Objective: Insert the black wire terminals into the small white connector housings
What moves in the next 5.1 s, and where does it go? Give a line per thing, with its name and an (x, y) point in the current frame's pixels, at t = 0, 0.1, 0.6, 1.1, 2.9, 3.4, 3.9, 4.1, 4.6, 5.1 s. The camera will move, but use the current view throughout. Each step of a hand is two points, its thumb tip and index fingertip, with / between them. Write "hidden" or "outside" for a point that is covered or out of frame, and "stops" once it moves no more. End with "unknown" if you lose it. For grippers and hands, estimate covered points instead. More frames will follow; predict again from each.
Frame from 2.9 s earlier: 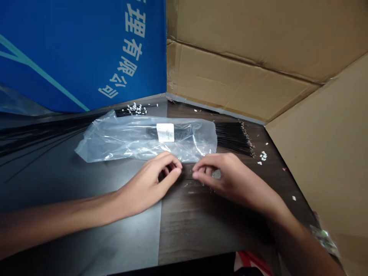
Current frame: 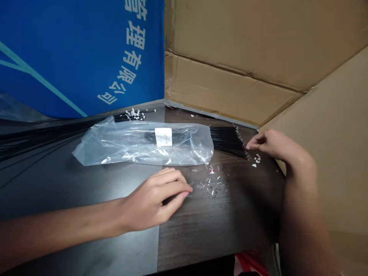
small white connector housing: hidden hidden hidden hidden hidden hidden hidden hidden (242, 146) (215, 154)
left hand: (184, 191)/(193, 195) (182, 194)/(191, 198) (182, 195)/(190, 200) (182, 197)/(188, 201) (183, 194)/(190, 199) (182, 195)/(190, 200) (182, 196)/(188, 202) (182, 197)/(187, 203) (181, 188)/(187, 190) (176, 166)/(178, 164)
right hand: (247, 146)/(250, 148) (250, 144)/(252, 147) (237, 146)/(236, 145) (235, 146)/(237, 147) unknown

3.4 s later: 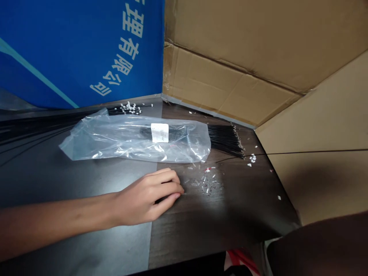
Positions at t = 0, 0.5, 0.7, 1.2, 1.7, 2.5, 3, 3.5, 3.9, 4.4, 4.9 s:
thin black wire with metal terminal: hidden hidden hidden hidden hidden (194, 171) (195, 177) (226, 191) (195, 177) (175, 178) (176, 179)
small white connector housing: hidden hidden hidden (240, 145) (212, 152) (168, 164) (170, 163) (172, 164) (170, 164) (169, 176) (170, 178)
left hand: (176, 193)/(185, 198) (177, 194)/(182, 200) (176, 195)/(181, 201) (175, 186)/(182, 188) (171, 163)/(174, 161) (173, 167)/(173, 163) (174, 166)/(176, 161) (174, 166)/(177, 162) (174, 168)/(175, 162) (168, 178)/(174, 176) (168, 179)/(175, 178)

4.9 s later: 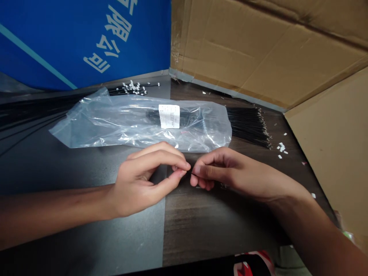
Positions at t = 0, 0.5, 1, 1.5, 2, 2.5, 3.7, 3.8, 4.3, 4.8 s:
thin black wire with metal terminal: (191, 172) (220, 168) (212, 162) (275, 185) (275, 185) (274, 185) stops
small white connector housing: (185, 171) (182, 159) (180, 153) (185, 157) (186, 156) (187, 161) stops
left hand: (181, 172)/(192, 172) (181, 161)/(188, 160) (184, 159)/(183, 153) (185, 161)/(195, 155) (187, 160)/(195, 154) (185, 163)/(198, 159) (189, 161)/(196, 158) (189, 162)/(196, 157) (188, 161)/(196, 156) (186, 163)/(197, 159)
right hand: (189, 172)/(194, 187) (193, 164)/(193, 173) (198, 158)/(195, 164) (190, 168)/(189, 171) (189, 168)/(191, 171) stops

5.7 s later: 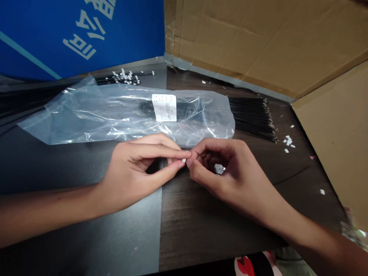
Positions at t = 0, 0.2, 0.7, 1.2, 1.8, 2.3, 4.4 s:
left hand: (180, 161)/(199, 159) (181, 162)/(199, 159) (183, 163)/(198, 161) (182, 158)/(195, 156) (183, 162)/(191, 161) (182, 165)/(192, 164) (102, 57)/(94, 61)
right hand: (188, 169)/(188, 173) (188, 169)/(189, 173) (185, 170)/(193, 176) (186, 168)/(186, 171) (187, 168)/(189, 173) (181, 172)/(189, 176) (273, 112)/(276, 113)

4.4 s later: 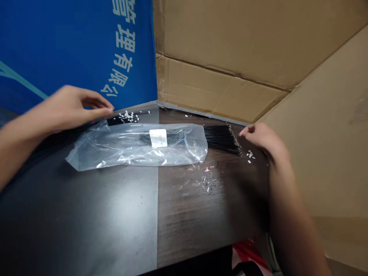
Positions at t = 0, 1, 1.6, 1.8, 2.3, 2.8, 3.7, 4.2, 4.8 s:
thin black wire with metal terminal: hidden hidden hidden hidden (231, 123) (255, 113) (209, 164) (206, 166) (175, 189)
small white connector housing: hidden hidden hidden hidden hidden hidden hidden (247, 128) (216, 142)
left hand: (121, 113)/(111, 111) (112, 114)/(114, 111) (115, 108)/(125, 109) (136, 121)/(145, 123) (163, 160)/(171, 154) (172, 176)/(180, 176) (177, 193)/(187, 192) (174, 188)/(184, 190) (178, 181)/(173, 184)
right hand: (237, 135)/(240, 135) (219, 141)/(217, 144) (222, 140)/(220, 143) (228, 135)/(226, 138) (256, 120)/(253, 120) (276, 106)/(277, 101) (241, 143)/(244, 145) (248, 131)/(248, 132) (174, 181)/(168, 181)

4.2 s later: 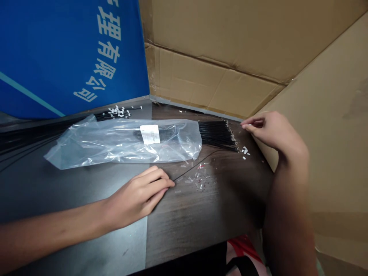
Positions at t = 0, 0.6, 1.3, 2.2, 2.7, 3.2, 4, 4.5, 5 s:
thin black wire with metal terminal: (198, 163) (164, 187) (194, 164) (192, 165) (195, 158) (175, 159) (205, 166) (217, 180) (183, 190)
small white connector housing: (241, 124) (209, 138) (152, 164) (155, 165) (147, 162) (144, 181) (165, 211) (165, 200) (162, 190)
left hand: (164, 186)/(175, 188) (166, 179)/(163, 182) (156, 162)/(155, 167) (157, 161)/(155, 171) (149, 159)/(149, 167) (142, 179)/(146, 188) (167, 207)/(166, 218) (168, 198)/(169, 204) (162, 188)/(158, 193)
right hand: (243, 127)/(242, 128) (162, 179)/(155, 179) (158, 200)/(160, 202) (148, 198)/(150, 204) (150, 195)/(148, 197) (187, 148)/(176, 157) (250, 106)/(245, 107) unknown

